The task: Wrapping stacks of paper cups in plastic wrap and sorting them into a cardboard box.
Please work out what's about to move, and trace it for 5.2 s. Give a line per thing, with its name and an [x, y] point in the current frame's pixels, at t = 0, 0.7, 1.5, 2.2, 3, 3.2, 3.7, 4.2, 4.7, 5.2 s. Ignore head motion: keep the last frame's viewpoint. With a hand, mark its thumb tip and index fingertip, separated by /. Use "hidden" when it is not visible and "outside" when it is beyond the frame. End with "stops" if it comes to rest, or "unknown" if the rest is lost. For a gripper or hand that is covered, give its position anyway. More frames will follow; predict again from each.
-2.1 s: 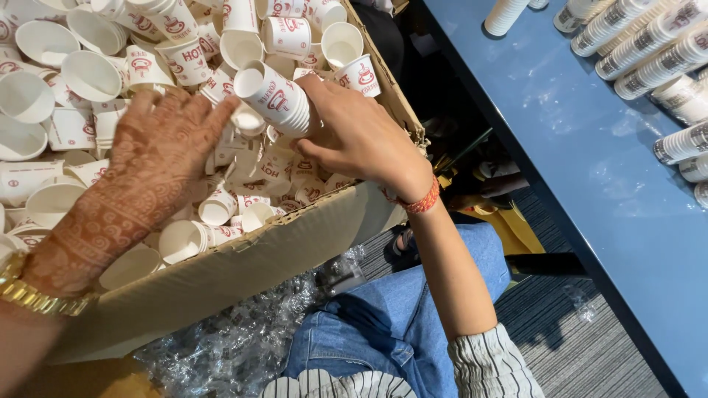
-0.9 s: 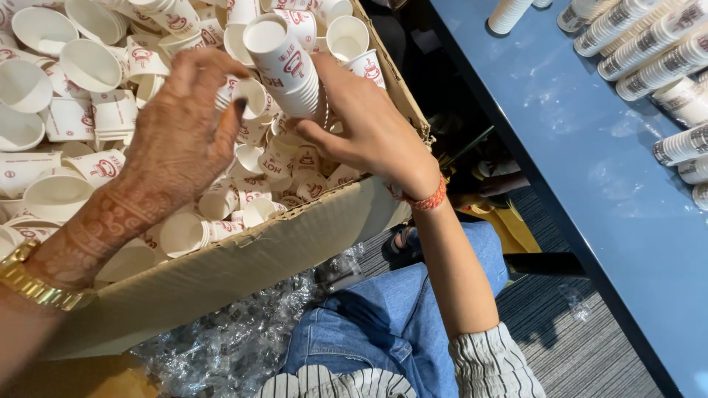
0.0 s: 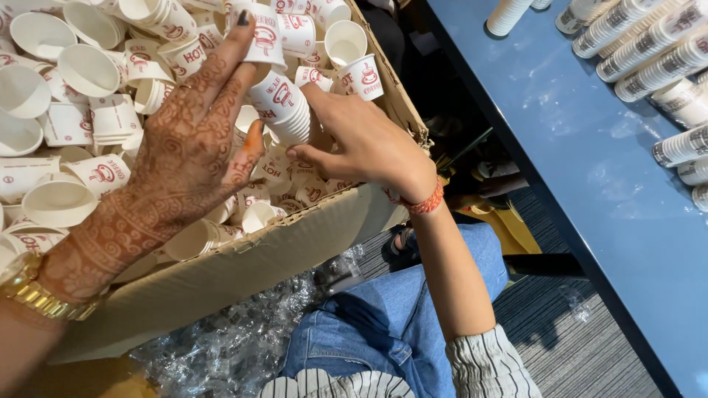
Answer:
stack of white paper cups: [281, 107] [285, 98] [281, 90] [279, 124] [259, 78] [263, 87] [273, 116] [282, 71] [274, 88] [274, 94]
short stack of paper cups: [257, 33] [219, 40] [158, 51] stops
white paper cup with red print: hidden hidden [248, 134] [240, 102] hidden hidden hidden hidden hidden hidden
white paper cup with red print: hidden hidden hidden hidden hidden [242, 156] [249, 93] hidden hidden hidden
left hand: [253, 133]/[247, 65] [262, 118]/[267, 75] [247, 173]/[240, 121] [215, 85]/[230, 80] [239, 179]/[249, 137] [238, 161]/[247, 122] [268, 128]/[233, 77] [242, 136]/[226, 81] [226, 189]/[224, 176] [242, 189]/[248, 156]
right hand: [293, 152]/[306, 105] [301, 145]/[308, 88] [300, 140]/[307, 86] [298, 164]/[298, 115] [272, 137]/[283, 75] [280, 141]/[286, 82] [292, 159]/[296, 102] [294, 135]/[303, 64] [294, 142]/[298, 85] [295, 146]/[301, 88]

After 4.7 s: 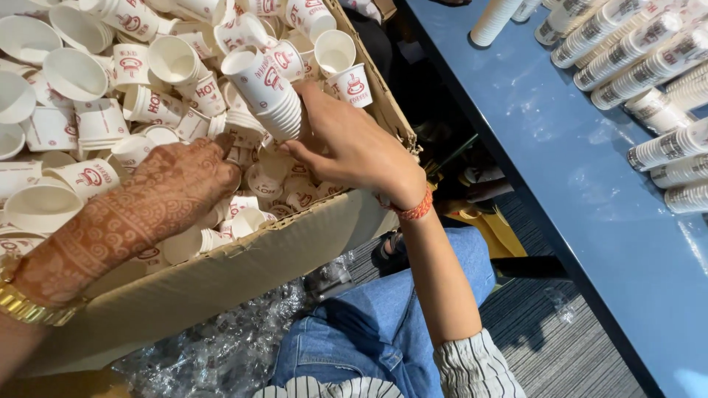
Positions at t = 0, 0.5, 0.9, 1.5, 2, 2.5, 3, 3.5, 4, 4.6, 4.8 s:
stack of white paper cups: [265, 94] [266, 100] [267, 112] [280, 70] [266, 72] [403, 34] [675, 240] [673, 238] [694, 237] [639, 229] [640, 222]
clear plastic sleeve: hidden hidden hidden hidden hidden hidden [334, 271] [571, 310] outside [684, 227] [658, 221]
white paper cup with red print: hidden [234, 176] [204, 88] hidden hidden hidden hidden hidden hidden hidden hidden
left hand: [217, 194]/[214, 180] [233, 193]/[239, 161] [213, 122]/[192, 72] [173, 81]/[173, 46] [290, 345]/[304, 328] [290, 311]/[297, 297] [310, 291]/[316, 280] [577, 258]/[583, 255] outside/[705, 220] [620, 204]/[610, 198] [597, 207]/[607, 193]
right hand: [285, 147]/[289, 91] [287, 151]/[293, 95] [287, 156]/[287, 98] [276, 131]/[286, 69] [278, 131]/[289, 63] [383, 98]/[428, 34] [628, 237]/[680, 245] [630, 239]/[675, 246] outside [652, 246]/[657, 238] [631, 245]/[639, 241]

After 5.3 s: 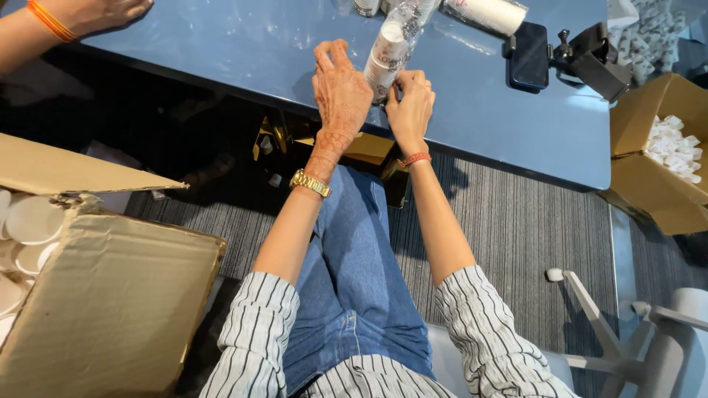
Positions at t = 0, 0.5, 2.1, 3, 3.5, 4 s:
stack of white paper cups: [386, 60] [392, 57] [372, 66] [367, 65] [368, 65] [360, 67]
clear plastic sleeve: [395, 46] [402, 42] [377, 57] [373, 55] [373, 55] [364, 57]
left hand: [357, 68]/[344, 43] [401, 81]/[370, 57] unknown
right hand: [392, 86]/[394, 80] [392, 89]/[397, 81] [383, 91]/[386, 79] [380, 88]/[384, 79] [378, 88]/[383, 79] [372, 90]/[377, 81]

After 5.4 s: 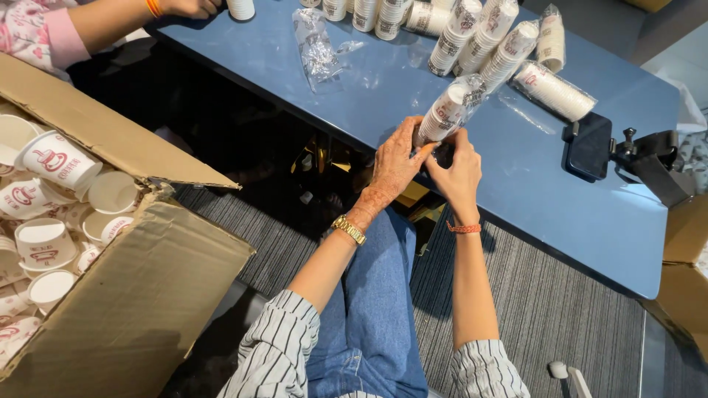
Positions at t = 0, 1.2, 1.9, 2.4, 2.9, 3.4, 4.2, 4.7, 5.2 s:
stack of white paper cups: [445, 114] [432, 119] [438, 115] [444, 117] [442, 118] [443, 116] [368, 231] [397, 236] [382, 249]
clear plastic sleeve: [450, 108] [432, 122] [437, 119] [444, 120] [441, 121] [442, 118] [368, 231] [397, 236] [382, 249]
left hand: [437, 144]/[424, 120] [400, 208]/[402, 200] [468, 331]/[509, 292] outside/[522, 394] [405, 321]/[407, 291] [390, 339]/[399, 289] [367, 256]/[363, 231] [392, 266]/[398, 250] [388, 264]/[379, 239]
right hand: [427, 147]/[446, 135] [445, 148]/[451, 134] [450, 147]/[459, 130] [455, 149]/[466, 131] [458, 146]/[467, 132] [459, 145]/[467, 133] [378, 276]/[385, 246] [403, 265]/[417, 250] [391, 276]/[395, 254]

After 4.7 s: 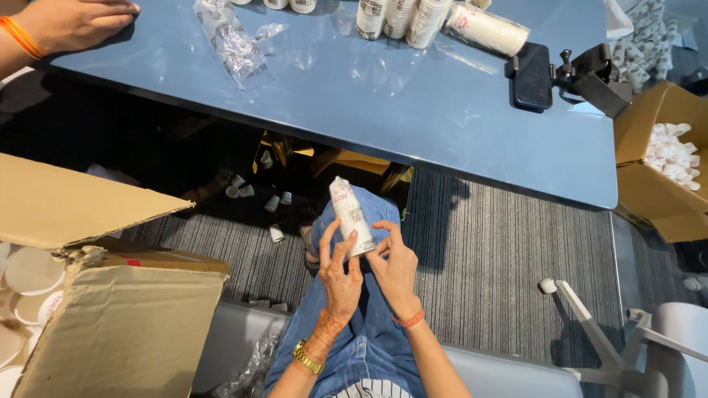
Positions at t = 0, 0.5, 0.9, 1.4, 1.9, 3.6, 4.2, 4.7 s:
stack of white paper cups: [352, 219] [340, 237] [337, 234] [333, 234] [327, 232] [383, 40] [380, 39] [380, 28]
clear plastic sleeve: [352, 219] [340, 237] [337, 234] [333, 234] [327, 232] [383, 40] [380, 39] [380, 28]
left hand: [355, 249]/[355, 233] [351, 248]/[337, 227] [354, 248]/[337, 229] [347, 246]/[330, 228] [342, 246]/[317, 221] [365, 272]/[331, 242] outside outside
right hand: [365, 245]/[375, 227] [357, 259]/[355, 237] [353, 257]/[354, 237] [346, 254]/[348, 245] [340, 271]/[340, 238] [366, 66]/[402, 46] [367, 72]/[396, 52] [372, 66]/[397, 46]

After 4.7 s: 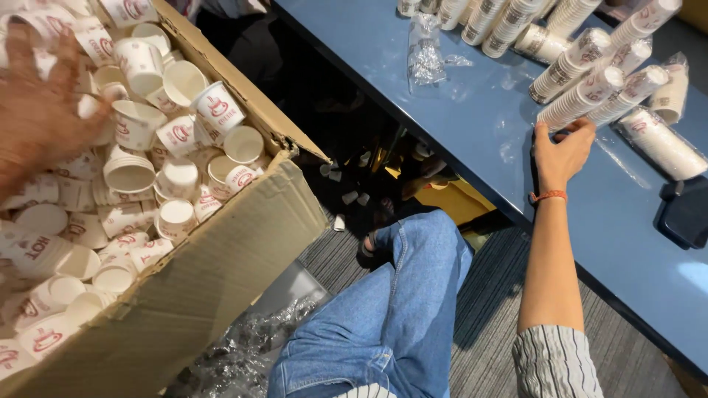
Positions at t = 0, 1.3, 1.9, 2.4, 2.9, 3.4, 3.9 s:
stack of white paper cups: [579, 99] [485, 137] stops
clear plastic sleeve: [579, 99] [485, 137] stops
small stack of white paper cups: hidden [97, 179] [112, 158] [115, 162] [106, 177] [143, 167] [129, 172]
white paper cup with red print: hidden hidden hidden [120, 210] [66, 180] hidden hidden
white paper cup with red print: hidden hidden hidden hidden hidden [105, 204] [74, 214]
left hand: [128, 117]/[72, 51] [82, 161]/[117, 161] [140, 223]/[97, 207] [127, 220]/[107, 188] [96, 184]/[48, 156] [142, 256]/[116, 216] [117, 215]/[58, 182]
right hand: [540, 126]/[575, 121] [240, 146]/[229, 86] [126, 185]/[80, 146] [137, 181]/[91, 135] [119, 213]/[59, 153] [173, 179]/[130, 143] [161, 190]/[104, 153]

